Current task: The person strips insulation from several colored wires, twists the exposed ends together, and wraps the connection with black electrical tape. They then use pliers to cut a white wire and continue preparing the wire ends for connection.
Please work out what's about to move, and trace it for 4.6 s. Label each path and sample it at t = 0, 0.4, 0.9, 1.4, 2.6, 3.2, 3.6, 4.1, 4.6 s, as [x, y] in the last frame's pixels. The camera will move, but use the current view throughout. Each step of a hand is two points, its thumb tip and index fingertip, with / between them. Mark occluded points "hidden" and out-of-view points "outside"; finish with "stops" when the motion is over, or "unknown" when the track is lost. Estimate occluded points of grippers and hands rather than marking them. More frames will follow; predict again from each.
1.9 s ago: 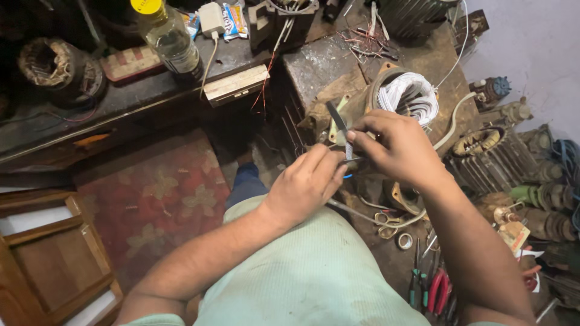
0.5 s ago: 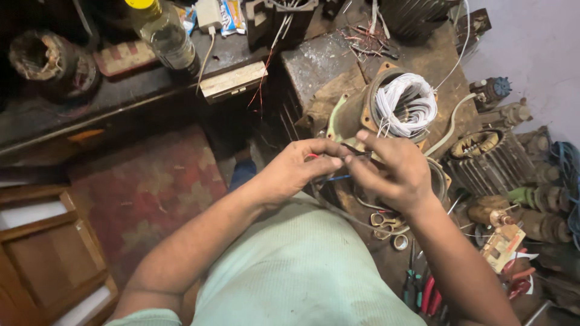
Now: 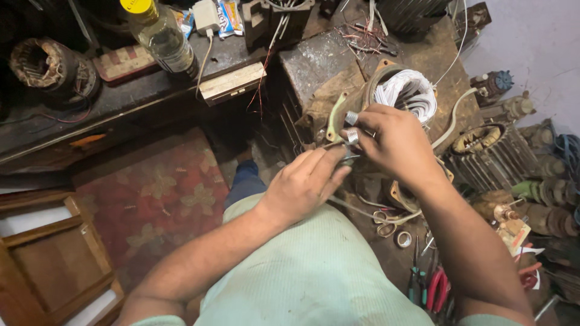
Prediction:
grey cable with colored wires: [346, 162] [326, 166] [345, 166] [327, 162] [325, 164] [351, 158] [325, 166] [348, 156] [326, 166]
tape strip with shiny grey backing: [352, 127] [352, 158] [358, 120] [351, 153] [343, 154] [348, 123] [348, 156] [343, 120] [342, 175]
left hand: [344, 171]/[341, 152] [343, 159]/[352, 156] [342, 165]/[344, 150] [338, 163]/[345, 152] [336, 158]/[345, 156] [347, 166]/[349, 142] [340, 161]/[350, 154] [344, 167]/[342, 145] [335, 161]/[343, 158]
right hand: [352, 133]/[355, 123] [361, 156]/[355, 149] [349, 132]/[351, 120] [359, 154]/[351, 162] [356, 158]/[345, 159] [349, 131]/[352, 115] [359, 163]/[352, 165] [349, 126]/[358, 116] [354, 165]/[348, 164]

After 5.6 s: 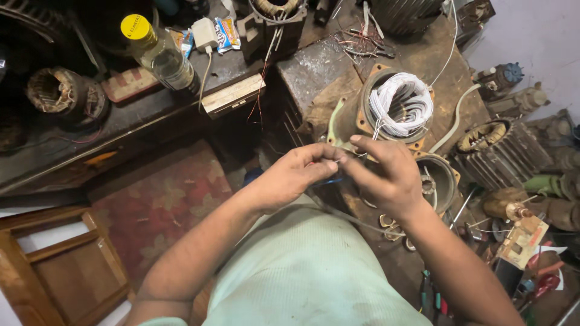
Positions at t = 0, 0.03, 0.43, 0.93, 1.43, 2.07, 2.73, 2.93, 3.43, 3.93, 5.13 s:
grey cable with colored wires: [326, 174] [326, 174] [335, 173] [327, 172] [334, 172] [341, 202] [325, 176] [330, 172] [347, 166] [324, 171] [339, 165]
tape strip with shiny grey backing: [344, 167] [342, 173] [348, 139] [347, 166] [358, 162] [343, 143] [338, 176] [350, 173] [347, 141] [331, 144] [325, 135]
left hand: [338, 165]/[348, 162] [338, 164]/[348, 162] [335, 170]/[338, 156] [339, 166]/[338, 156] [336, 167]/[340, 156] [344, 172]/[353, 153] [335, 163]/[342, 161] [335, 158]/[338, 153] [343, 172]/[342, 157] [325, 148]/[332, 151] [339, 169]/[335, 147]
right hand: [353, 169]/[347, 159] [350, 170]/[344, 164] [358, 141]/[351, 124] [365, 158]/[365, 140] [359, 143]/[355, 133] [347, 123]/[354, 134] [347, 169]/[346, 173] [352, 175]/[357, 170] [349, 124]/[354, 119] [349, 172]/[345, 147] [349, 113]/[352, 105]

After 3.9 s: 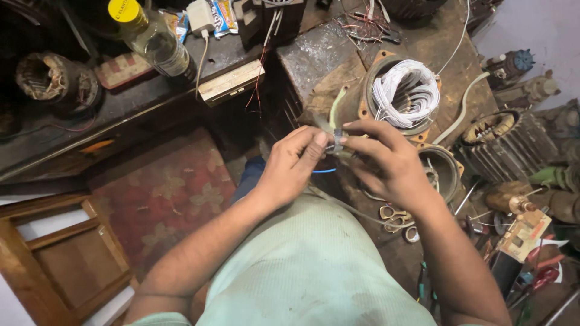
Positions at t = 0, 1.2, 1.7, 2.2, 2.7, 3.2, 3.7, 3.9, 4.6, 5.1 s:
grey cable with colored wires: [324, 163] [339, 157] [335, 165] [327, 170] [330, 162] [323, 164] [346, 159] [326, 159] [328, 160] [331, 162]
tape strip with shiny grey backing: [332, 135] [325, 126] [342, 136] [349, 157] [382, 114] [334, 142] [349, 132] [337, 137] [340, 142] hidden
left hand: [324, 139]/[332, 142] [339, 161]/[335, 139] [335, 159]/[338, 146] [342, 148]/[348, 147] [332, 153]/[332, 145] [334, 150]/[334, 141] [337, 162]/[342, 143] [334, 150]/[331, 141] [338, 146]/[334, 137] [331, 150]/[330, 138]
right hand: [349, 164]/[346, 139] [350, 103]/[354, 94] [345, 124]/[349, 111] [359, 150]/[358, 133] [381, 109]/[387, 109] [346, 157]/[341, 151] [348, 123]/[352, 114] [355, 138]/[357, 119] [364, 145]/[361, 129] [351, 129]/[354, 118]

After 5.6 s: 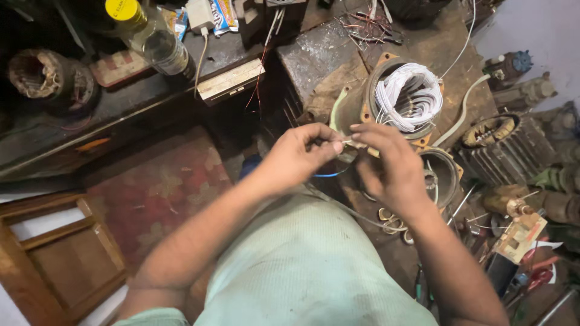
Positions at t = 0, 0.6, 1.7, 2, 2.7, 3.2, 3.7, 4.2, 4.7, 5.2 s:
black electrical tape roll: [409, 237] [409, 237] [409, 237] [409, 237] [409, 237] [409, 237] [422, 236] [338, 196] [328, 199] [377, 114]
grey cable with colored wires: [325, 168] [337, 164] [337, 166] [319, 170] [308, 170] [285, 173] [274, 170] [319, 178] [311, 173] [319, 164]
tape strip with shiny grey backing: hidden [343, 139] hidden hidden hidden [358, 254] [350, 251] hidden hidden hidden
left hand: [340, 150]/[340, 145] [334, 156]/[337, 141] [332, 156]/[336, 142] [338, 145]/[333, 144] [328, 130]/[316, 141] [290, 129]/[293, 133] [271, 162]/[264, 147] [319, 203]/[321, 181] [313, 182]/[310, 176] [336, 168]/[329, 142]
right hand: [358, 153]/[357, 135] [344, 134]/[349, 123] [346, 138]/[349, 124] [341, 166]/[341, 149] [325, 153]/[323, 149] [371, 267]/[373, 251] [407, 235]/[418, 234] [337, 213]/[340, 203] [325, 221]/[338, 210] [397, 131]/[388, 116]

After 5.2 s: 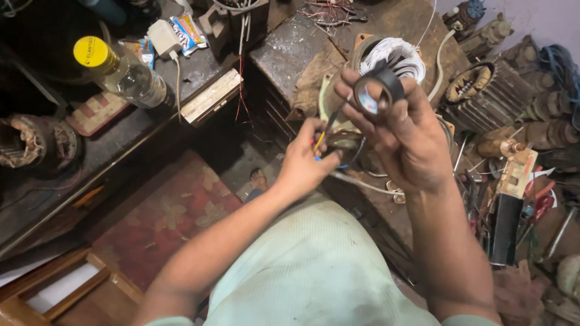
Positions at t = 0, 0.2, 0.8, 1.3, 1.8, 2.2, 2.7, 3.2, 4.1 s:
black electrical tape roll: [378, 94] [397, 85] [340, 136] [332, 140] [307, 119] [341, 142] [317, 125] [323, 131] [322, 124]
grey cable with colored wires: [324, 155] [317, 144] [317, 157] [312, 159] [315, 155] [319, 152] [319, 160] [315, 160] [312, 163]
left hand: [341, 154]/[327, 131] [335, 146]/[319, 127] [319, 146]/[313, 141] [316, 145]/[315, 134] [322, 133]/[312, 139] [319, 140]/[313, 136] [328, 132]/[325, 147] [330, 151]/[325, 137] [329, 146]/[319, 136]
right hand: [400, 106]/[387, 94] [420, 104]/[406, 71] [344, 152]/[346, 139] [338, 159]/[337, 143] [336, 141]/[339, 106] [353, 146]/[356, 113] [345, 140]/[355, 133] [350, 149]/[353, 132] [346, 137]/[353, 121]

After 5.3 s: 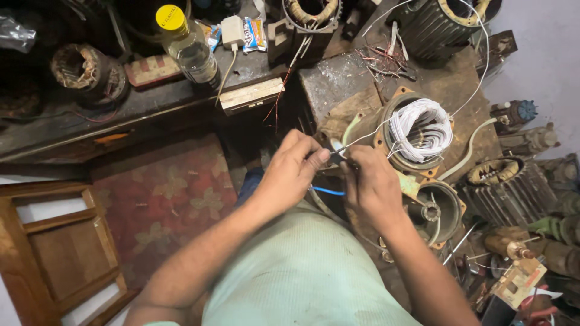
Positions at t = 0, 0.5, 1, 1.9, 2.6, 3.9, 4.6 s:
black electrical tape roll: [336, 152] [334, 133] [351, 145] [336, 130] [335, 140] [401, 168] [362, 161]
left hand: [327, 154]/[321, 154] [329, 151]/[323, 156] [330, 156]/[328, 144] [334, 142]/[325, 150] [334, 138]/[330, 149] [355, 150]/[341, 136] [316, 177]/[319, 170]
right hand: [342, 166]/[352, 152] [357, 160]/[371, 153] [376, 153]/[384, 148] [360, 150]/[372, 143] [364, 148]/[371, 138] [412, 170]/[396, 153] [372, 168]/[366, 155]

